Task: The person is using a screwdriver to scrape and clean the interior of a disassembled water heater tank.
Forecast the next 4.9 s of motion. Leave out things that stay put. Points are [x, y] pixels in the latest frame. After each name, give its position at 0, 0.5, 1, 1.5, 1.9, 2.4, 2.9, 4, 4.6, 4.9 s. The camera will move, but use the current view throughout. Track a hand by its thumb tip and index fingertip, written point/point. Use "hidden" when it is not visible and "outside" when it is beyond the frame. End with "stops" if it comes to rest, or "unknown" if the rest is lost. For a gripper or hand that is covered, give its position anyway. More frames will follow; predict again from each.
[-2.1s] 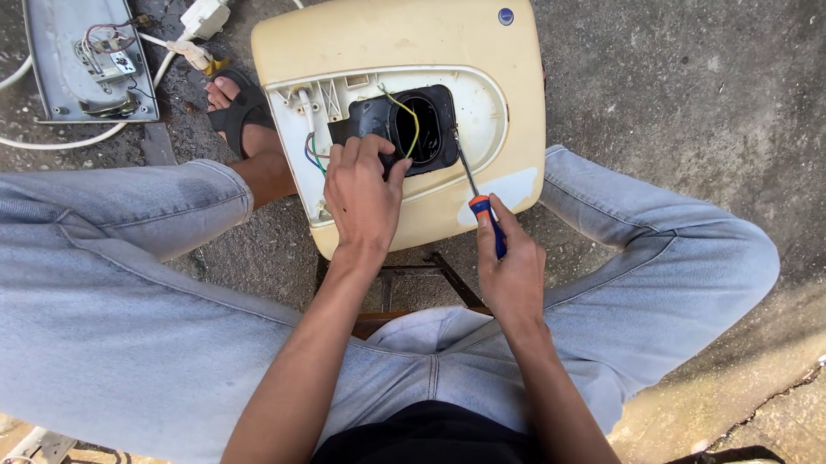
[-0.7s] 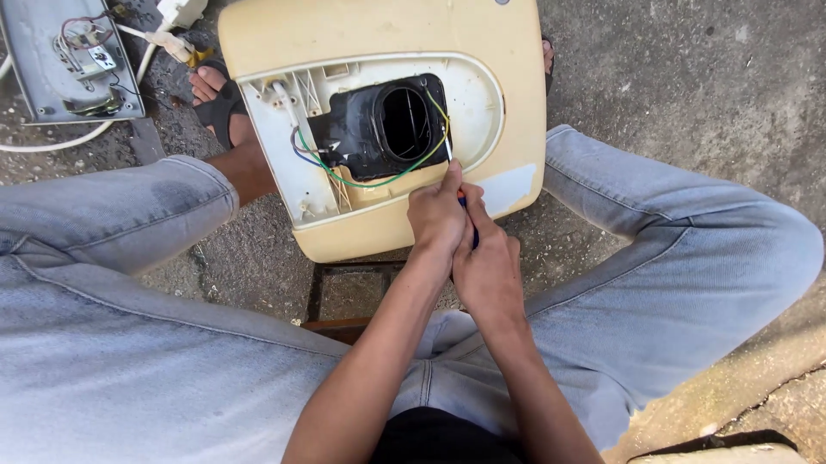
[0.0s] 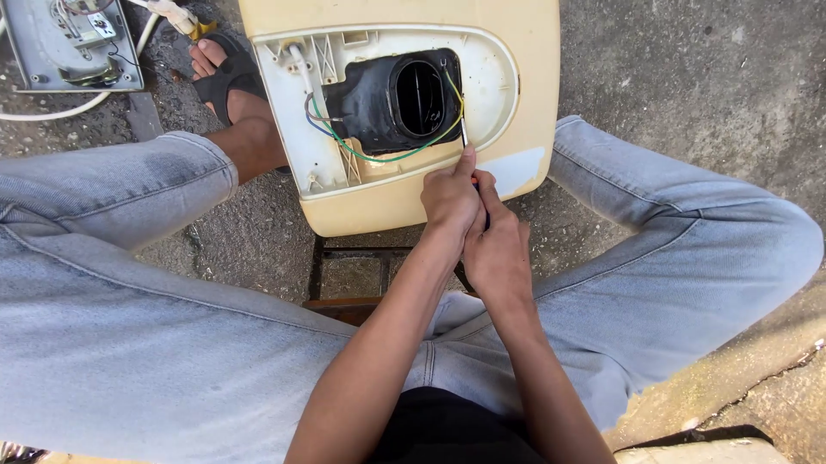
left hand: [475, 147]/[482, 171] [473, 153]/[480, 177] [473, 158]/[479, 187] [476, 154]/[479, 179] [479, 145]/[481, 174] [476, 147]/[481, 177] [472, 143]/[476, 173] [467, 142]/[476, 174] [465, 145]/[477, 179] [464, 144]/[481, 183]
right hand: [480, 201]/[474, 166] [479, 206]/[471, 175] [475, 211]/[468, 184] [479, 204]/[472, 176] [485, 204]/[479, 175] [488, 201]/[480, 175] [489, 202]/[480, 176] [481, 198]/[471, 173] [479, 199]/[469, 174] [476, 195]/[464, 170]

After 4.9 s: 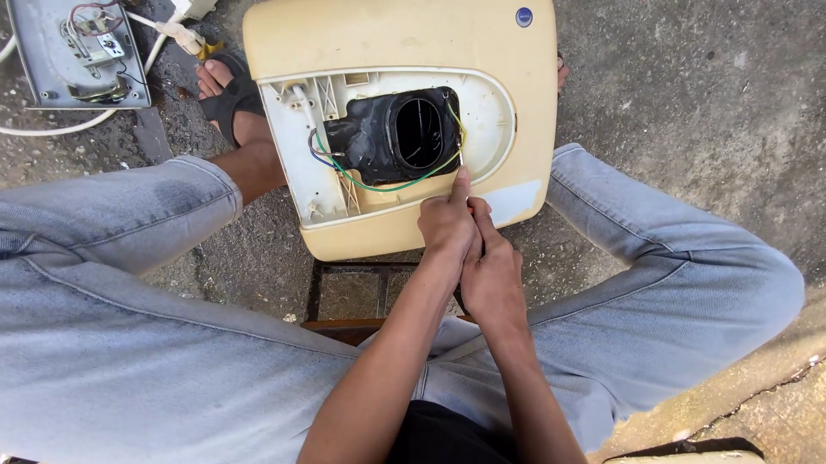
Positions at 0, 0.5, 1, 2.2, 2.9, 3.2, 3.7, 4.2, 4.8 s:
blue and orange screwdriver: [465, 188] [463, 182] [460, 185] [464, 179] [474, 187] [473, 171] [475, 175] [477, 167] [478, 175]
left hand: [467, 170]/[481, 207] [468, 163]/[482, 198] [466, 165]/[475, 200] [470, 156]/[477, 194] [486, 163]/[480, 197] [485, 146]/[476, 177] [483, 151]/[473, 182] [487, 140]/[478, 168] [488, 151]/[478, 182]
right hand: [476, 225]/[466, 197] [479, 219]/[472, 195] [472, 223]/[466, 196] [479, 215]/[475, 194] [491, 230]/[482, 201] [490, 211]/[481, 184] [492, 212]/[486, 188] [494, 206]/[486, 174] [498, 220]/[488, 189]

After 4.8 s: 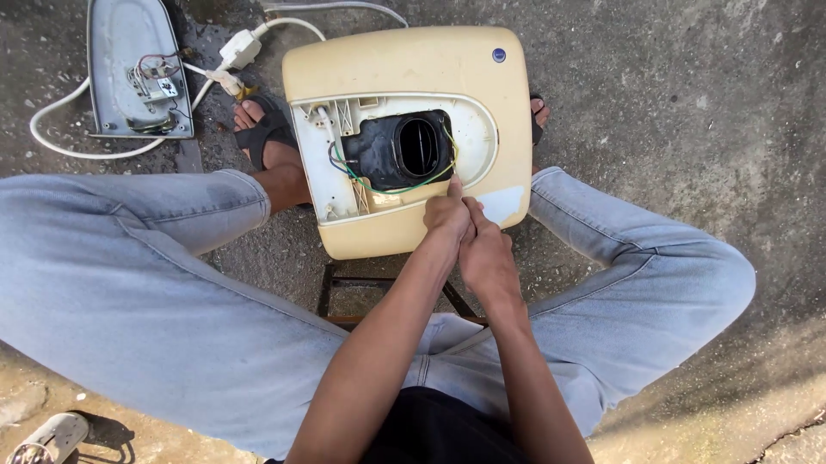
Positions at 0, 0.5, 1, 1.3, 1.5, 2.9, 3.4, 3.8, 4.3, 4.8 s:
blue and orange screwdriver: [458, 191] [458, 194] [455, 204] [451, 204] [439, 225] [414, 215] [420, 218] [414, 221] [431, 218] [438, 218]
left hand: [465, 171]/[461, 202] [467, 173]/[465, 202] [451, 198]/[476, 211] [449, 195]/[470, 213] [433, 202]/[456, 224] [412, 231]/[426, 252] [415, 235]/[432, 253] [406, 230]/[426, 250] [426, 234]/[441, 255] [431, 238]/[448, 256]
right hand: [475, 222]/[467, 202] [476, 223]/[470, 203] [465, 222]/[464, 208] [457, 228]/[455, 204] [445, 237]/[469, 212] [389, 219]/[384, 228] [396, 220]/[404, 231] [403, 218]/[397, 214] [431, 244]/[439, 219] [439, 244]/[444, 222]

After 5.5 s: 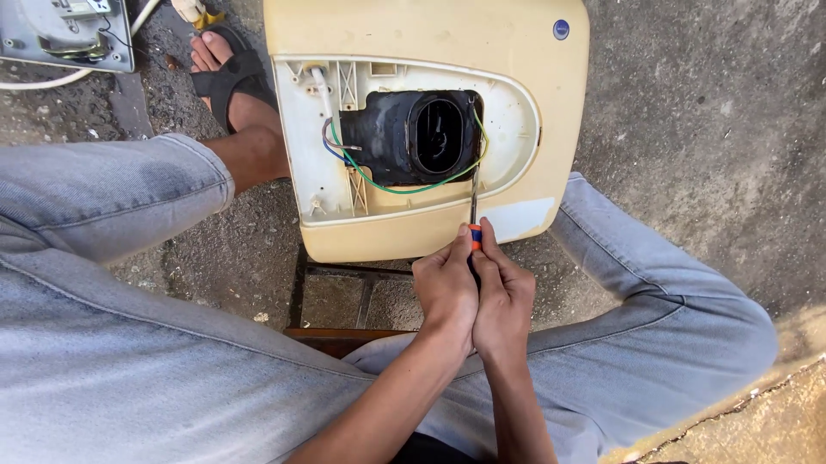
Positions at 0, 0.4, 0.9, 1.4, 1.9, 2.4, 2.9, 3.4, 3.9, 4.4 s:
blue and orange screwdriver: [474, 226] [471, 232] [471, 213] [469, 230] [475, 225] [481, 223] [498, 213] [493, 213] [504, 202] [491, 209]
left hand: [464, 236]/[484, 257] [461, 233]/[484, 257] [461, 215]/[478, 238] [457, 231]/[478, 257] [459, 224]/[478, 249] [468, 221]/[473, 235] [483, 212]/[478, 222] [474, 213]/[478, 231] [448, 195]/[489, 211] [464, 196]/[438, 118]
right hand: [481, 261]/[480, 222] [481, 263]/[474, 229] [479, 247]/[475, 209] [478, 259]/[474, 226] [485, 253]/[478, 219] [492, 248]/[484, 217] [510, 238]/[505, 207] [513, 241]/[504, 211] [491, 228]/[507, 198] [469, 226]/[499, 193]

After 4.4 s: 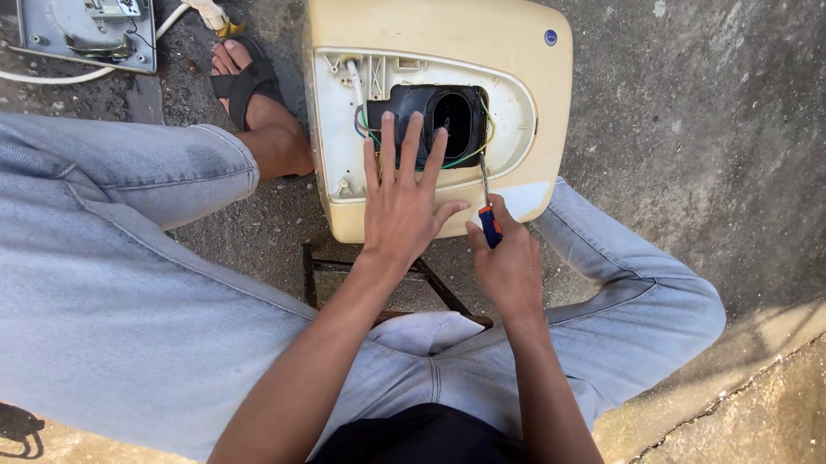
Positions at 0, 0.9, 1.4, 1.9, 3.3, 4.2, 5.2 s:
blue and orange screwdriver: [488, 210] [483, 192] [484, 198] [484, 208] [478, 207] [521, 151] [536, 146]
left hand: [463, 201]/[442, 133] [461, 189]/[435, 142] [462, 190]/[435, 145] [463, 191]/[434, 146] [465, 187]/[436, 144] [460, 181]/[417, 171] [459, 191]/[431, 144]
right hand: [470, 224]/[493, 198] [480, 231]/[487, 191] [482, 229]/[488, 186] [478, 241]/[487, 194] [473, 241]/[485, 195] [527, 168]/[524, 144] [548, 157]/[541, 137]

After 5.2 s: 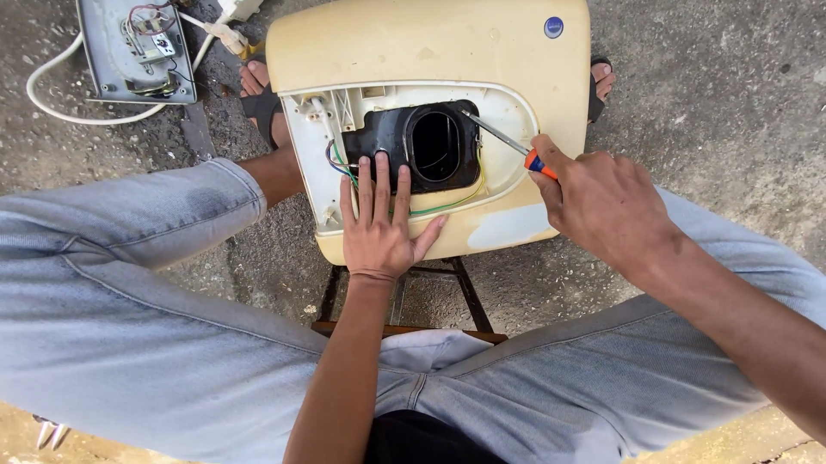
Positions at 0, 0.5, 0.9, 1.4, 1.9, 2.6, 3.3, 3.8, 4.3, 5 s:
blue and orange screwdriver: [530, 157] [534, 165] [512, 183] [488, 160] [515, 172] [500, 176] [500, 193] [493, 167] [484, 172] [532, 134]
left hand: [443, 210]/[406, 163] [444, 210]/[399, 160] [434, 206]/[398, 159] [434, 204]/[396, 158] [435, 205]/[398, 160] [433, 202]/[395, 157] [439, 199]/[405, 155] [435, 202]/[402, 158] [429, 201]/[399, 159] [436, 198]/[395, 151]
right hand: [540, 174]/[543, 142] [545, 184]/[548, 145] [513, 202]/[526, 164] [486, 178]/[501, 141] [516, 192]/[528, 155] [497, 197]/[515, 157] [500, 210]/[514, 178] [496, 183]/[508, 151] [488, 189]/[500, 155] [556, 157]/[550, 124]

